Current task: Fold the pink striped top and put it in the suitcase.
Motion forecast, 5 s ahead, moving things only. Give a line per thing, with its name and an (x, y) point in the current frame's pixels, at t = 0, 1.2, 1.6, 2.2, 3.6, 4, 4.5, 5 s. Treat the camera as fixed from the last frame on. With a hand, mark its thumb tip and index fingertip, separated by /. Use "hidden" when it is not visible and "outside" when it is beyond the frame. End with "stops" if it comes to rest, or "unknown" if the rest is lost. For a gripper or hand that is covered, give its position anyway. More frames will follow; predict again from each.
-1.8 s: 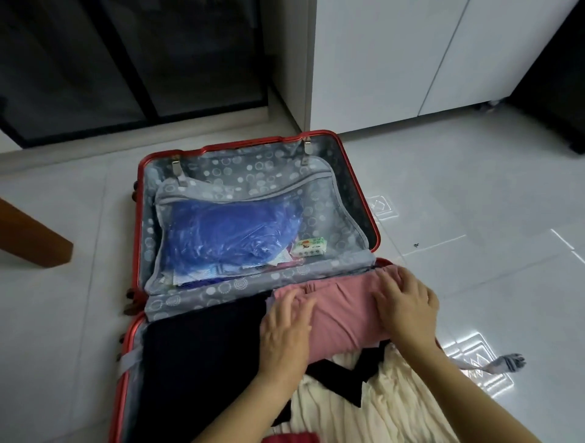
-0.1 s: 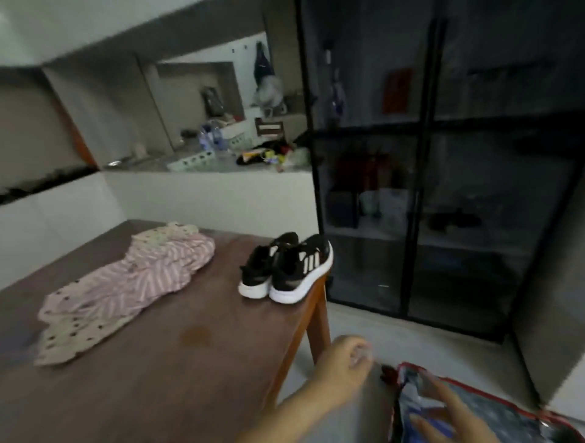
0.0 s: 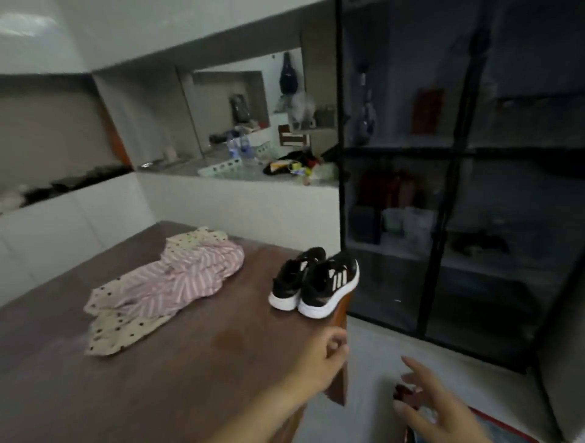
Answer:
pink striped top: (183, 277) (174, 274) (167, 275) (166, 289) (168, 345) (150, 332) (139, 320) (152, 388)
left hand: (347, 346)/(351, 336) (136, 299)/(146, 281) (124, 297)/(119, 297) (92, 348)/(93, 335) (112, 408)/(107, 412) (81, 370)/(85, 351) (14, 317)/(31, 315) outside
right hand: (380, 409)/(392, 356) (161, 290)/(187, 269) (194, 279)/(201, 283) (237, 329)/(236, 318) (222, 396)/(217, 401) (199, 388)/(221, 366) (281, 336)/(284, 341) outside/(277, 426)

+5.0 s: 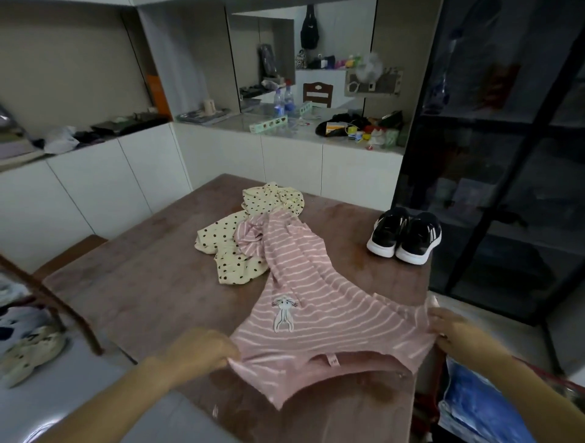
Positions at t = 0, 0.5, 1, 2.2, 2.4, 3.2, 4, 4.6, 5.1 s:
pink striped top: (315, 306) (308, 323) (299, 278) (279, 246) (270, 226) (279, 217) (268, 213) (267, 209) (264, 211)
left hand: (233, 364)/(239, 355) (254, 334)/(245, 337) (240, 239)/(238, 239) (233, 201)/(234, 204) (217, 195)/(223, 192) (215, 164)/(209, 168) (197, 150)/(203, 157) (179, 165)/(181, 165) (173, 174)/(174, 175)
right hand: (442, 347)/(427, 336) (407, 329)/(398, 323) (330, 245)/(324, 248) (286, 223)/(290, 223) (295, 182)/(296, 183) (333, 146)/(335, 145) (356, 154)/(359, 158) (340, 140)/(340, 146) (323, 159)/(341, 157)

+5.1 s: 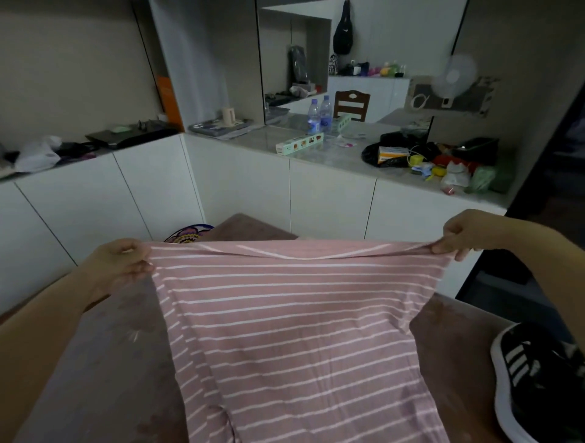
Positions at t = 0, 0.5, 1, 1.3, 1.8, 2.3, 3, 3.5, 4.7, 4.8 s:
pink striped top: (306, 347) (308, 336) (307, 343) (304, 364) (314, 428) outside outside outside (304, 379) (305, 372)
left hand: (147, 249)/(148, 252) (146, 257)/(152, 255) (189, 279)/(185, 269) (263, 345)/(244, 308) outside outside outside unknown
right hand: (428, 252)/(460, 245) (433, 211)/(439, 204) (388, 250)/(367, 231) (329, 324)/(340, 293) outside outside outside outside (388, 303)/(383, 298) (375, 299)/(373, 290)

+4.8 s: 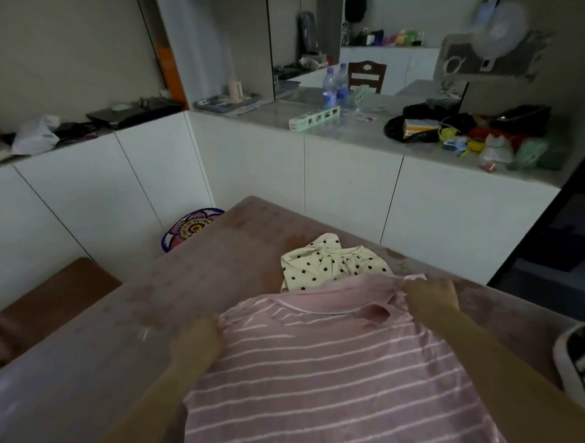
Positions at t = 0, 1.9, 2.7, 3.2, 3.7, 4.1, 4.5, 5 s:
pink striped top: (334, 375) hidden outside outside outside outside outside outside

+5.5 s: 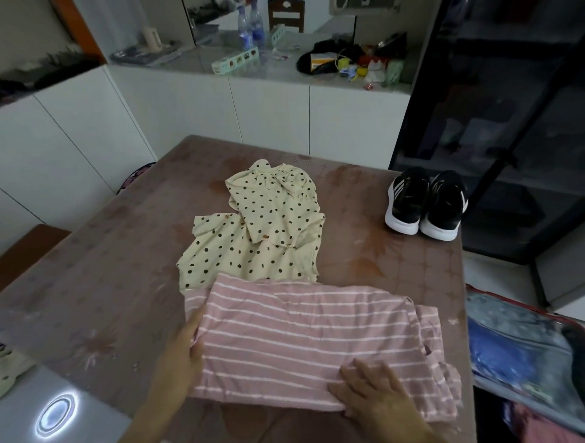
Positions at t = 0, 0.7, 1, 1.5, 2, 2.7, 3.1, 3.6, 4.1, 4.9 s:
pink striped top: (320, 345) (385, 369) (406, 370) (384, 360) (394, 370) outside outside outside outside outside
left hand: (199, 341)/(208, 302) (374, 381)/(335, 300) (363, 360)/(345, 306) (349, 361)/(341, 317) (333, 353)/(325, 307) (455, 418)/(452, 361) outside/(568, 412) outside/(508, 442) outside outside
right hand: (347, 417)/(333, 390) (344, 334)/(353, 312) (415, 338)/(432, 296) (389, 372)/(393, 337) (408, 352)/(439, 322) outside/(546, 441) outside unknown

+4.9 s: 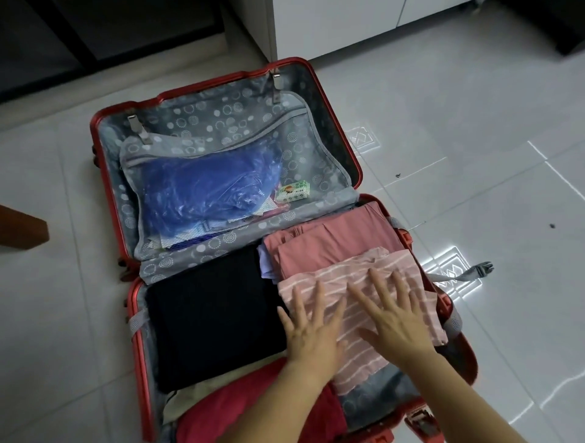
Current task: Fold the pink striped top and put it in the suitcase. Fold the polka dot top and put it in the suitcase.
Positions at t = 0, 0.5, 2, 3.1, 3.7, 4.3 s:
left hand: (344, 338)/(346, 290) (322, 336)/(328, 287) unknown

